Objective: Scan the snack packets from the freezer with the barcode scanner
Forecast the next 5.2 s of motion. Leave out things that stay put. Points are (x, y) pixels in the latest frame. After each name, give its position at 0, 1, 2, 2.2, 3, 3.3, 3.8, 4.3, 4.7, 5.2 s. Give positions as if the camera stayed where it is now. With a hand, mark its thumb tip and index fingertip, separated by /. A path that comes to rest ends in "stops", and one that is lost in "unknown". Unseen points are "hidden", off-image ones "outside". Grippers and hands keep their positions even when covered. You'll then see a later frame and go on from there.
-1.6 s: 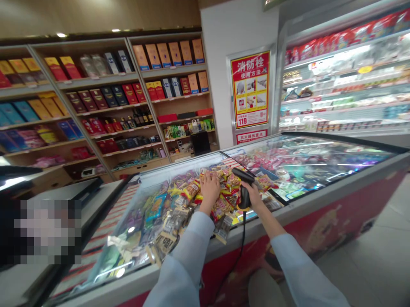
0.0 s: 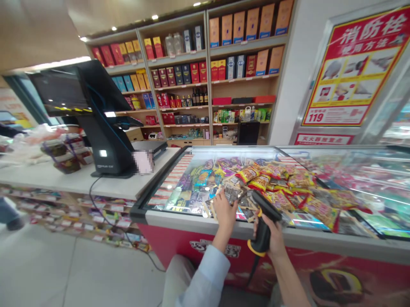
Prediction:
black and yellow barcode scanner: (263, 222) (248, 209) (250, 208) (249, 207) (187, 202) (180, 202) (179, 204) (179, 204) (194, 199) (243, 193)
clear and tan snack packet: (229, 195) (217, 185) (218, 185) (218, 185) (149, 187) (151, 192) (155, 193) (156, 193) (154, 194) (151, 196)
left hand: (231, 201)/(222, 189) (219, 191)/(214, 182) (219, 191)/(215, 183) (218, 190)/(216, 182) (149, 192)/(144, 184) (149, 195)/(145, 189) (151, 197)/(148, 191) (149, 198)/(149, 192) (157, 189)/(154, 184) (209, 192)/(210, 178)
right hand: (259, 216)/(256, 216) (244, 202)/(244, 205) (246, 202)/(242, 203) (246, 201)/(243, 202) (184, 194)/(185, 198) (176, 194)/(177, 199) (174, 196)/(176, 201) (173, 197)/(176, 202) (189, 192)/(190, 197) (238, 187)/(238, 190)

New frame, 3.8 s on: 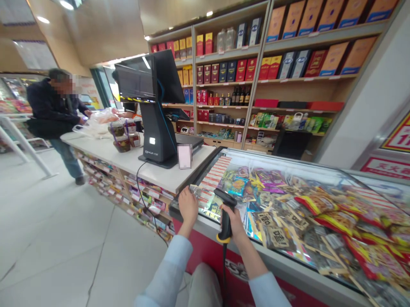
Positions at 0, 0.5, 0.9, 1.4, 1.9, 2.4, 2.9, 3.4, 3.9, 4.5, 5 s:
black and yellow barcode scanner: (225, 214) (225, 214) (249, 216) (328, 232) (334, 248) (337, 250) (336, 250) (327, 256) (327, 257) (329, 251) (242, 216)
clear and tan snack packet: hidden hidden hidden hidden hidden (266, 201) (268, 197) (272, 202) (274, 204) (226, 188) (196, 178)
left hand: (191, 195)/(189, 187) (190, 195)/(190, 188) (200, 189)/(196, 182) (262, 210)/(264, 193) (274, 219)/(263, 209) (271, 206)/(268, 203) (262, 184)/(265, 190) (270, 189)/(274, 198) (272, 190)/(276, 199) unknown
right hand: (221, 204)/(221, 209) (220, 204)/(221, 209) (245, 206)/(242, 210) (324, 221)/(317, 224) (333, 239)/(321, 236) (335, 240)/(324, 238) (336, 241)/(322, 238) (323, 245)/(313, 242) (323, 245)/(313, 241) (325, 239)/(314, 237) (239, 207)/(236, 210)

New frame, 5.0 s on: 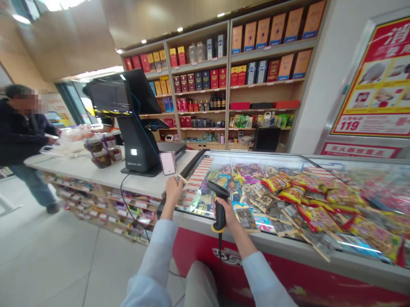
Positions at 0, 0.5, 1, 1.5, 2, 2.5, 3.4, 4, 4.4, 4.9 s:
black and yellow barcode scanner: (219, 206) (204, 207) (205, 209) (232, 211) (291, 218) (293, 221) (293, 222) (296, 223) (294, 227) (290, 228)
clear and tan snack packet: (179, 181) (185, 191) (184, 191) (183, 191) (179, 193) stops
clear and tan snack packet: (245, 218) (245, 218) (245, 218) (245, 218) (245, 218) (242, 200) (236, 170) (250, 184) (244, 183) (240, 175)
left hand: (180, 180)/(179, 180) (185, 190)/(188, 189) (186, 191)/(183, 185) (190, 190)/(189, 185) (249, 210)/(240, 199) unknown
right hand: (216, 198)/(215, 201) (200, 199)/(201, 204) (198, 201)/(201, 204) (227, 203)/(226, 207) (288, 211)/(284, 211) (289, 211)/(285, 214) (290, 213)/(284, 215) (294, 214)/(286, 216) (292, 216)/(284, 217) (285, 218)/(280, 219)

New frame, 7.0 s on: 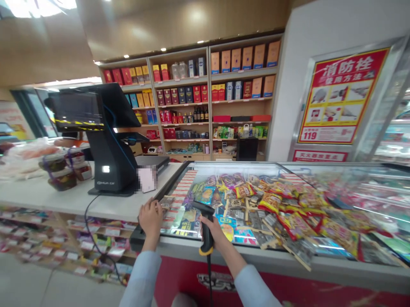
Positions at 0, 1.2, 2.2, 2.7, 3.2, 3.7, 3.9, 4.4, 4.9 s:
black and yellow barcode scanner: (206, 225) (286, 219) (273, 216) (268, 217) (243, 212) (207, 222) (207, 221) (212, 222) (266, 213)
clear and tan snack packet: hidden (233, 204) (222, 192) (220, 193) (175, 192) (164, 203) (165, 202) (165, 202) (161, 206)
left hand: (158, 204)/(158, 201) (241, 208)/(239, 199) (215, 189)/(224, 190) (215, 189)/(224, 188) (179, 193)/(173, 189) (167, 206)/(163, 200) (167, 205)/(164, 199) (166, 205)/(160, 200) (218, 202)/(218, 192)
right hand: (200, 216)/(201, 221) (274, 209)/(280, 217) (264, 213)/(269, 220) (260, 215)/(265, 219) (235, 205)/(239, 212) (199, 215)/(203, 221) (200, 215)/(203, 221) (204, 216)/(208, 219) (255, 205)/(261, 212)

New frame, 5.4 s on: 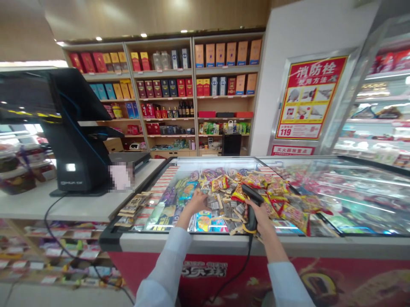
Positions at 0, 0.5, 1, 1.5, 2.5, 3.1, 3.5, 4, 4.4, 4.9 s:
black and yellow barcode scanner: (252, 206) (252, 207) (244, 206) (242, 207) (242, 207) (199, 205) (190, 208) (192, 209) (216, 202) (265, 197)
clear and tan snack packet: (204, 196) (205, 188) (194, 182) (194, 181) (193, 181) (138, 188) (137, 201) (139, 200) (142, 199) (135, 201)
left hand: (212, 212)/(209, 198) (208, 192)/(204, 185) (197, 189)/(196, 179) (197, 189)/(195, 179) (197, 188)/(195, 178) (136, 195)/(138, 186) (141, 203)/(138, 198) (143, 203)/(139, 197) (157, 200)/(155, 192) (222, 194)/(220, 184)
right hand: (243, 199)/(248, 206) (244, 199)/(248, 206) (236, 202)/(242, 208) (235, 205)/(238, 211) (234, 206)/(241, 213) (189, 201)/(194, 205) (183, 204)/(186, 207) (183, 204)/(186, 207) (208, 199)/(212, 202) (255, 192)/(260, 196)

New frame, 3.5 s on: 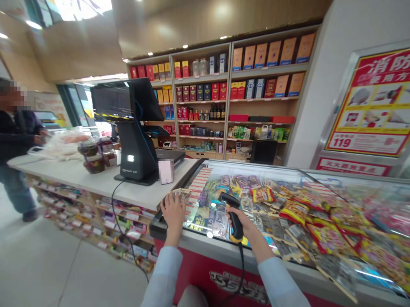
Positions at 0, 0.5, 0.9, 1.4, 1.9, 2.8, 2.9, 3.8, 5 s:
black and yellow barcode scanner: (233, 215) (235, 216) (268, 216) (339, 225) (339, 234) (339, 236) (338, 236) (334, 236) (317, 232)
clear and tan snack packet: hidden hidden hidden hidden (271, 223) (278, 224) (277, 224) (277, 214) (249, 190)
left hand: (184, 199)/(180, 193) (185, 199)/(181, 192) (199, 199)/(196, 190) (271, 207)/(267, 195) (291, 236)/(272, 214) (303, 253)/(282, 218) (303, 252)/(284, 219) (284, 232)/(278, 210) (253, 200)/(253, 186)
right hand: (226, 209)/(228, 213) (225, 208)/(228, 212) (257, 210)/(262, 214) (323, 215)/(329, 221) (324, 223)/(329, 231) (322, 225)/(328, 232) (320, 225)/(326, 231) (318, 223)/(324, 228) (301, 226)/(311, 238)

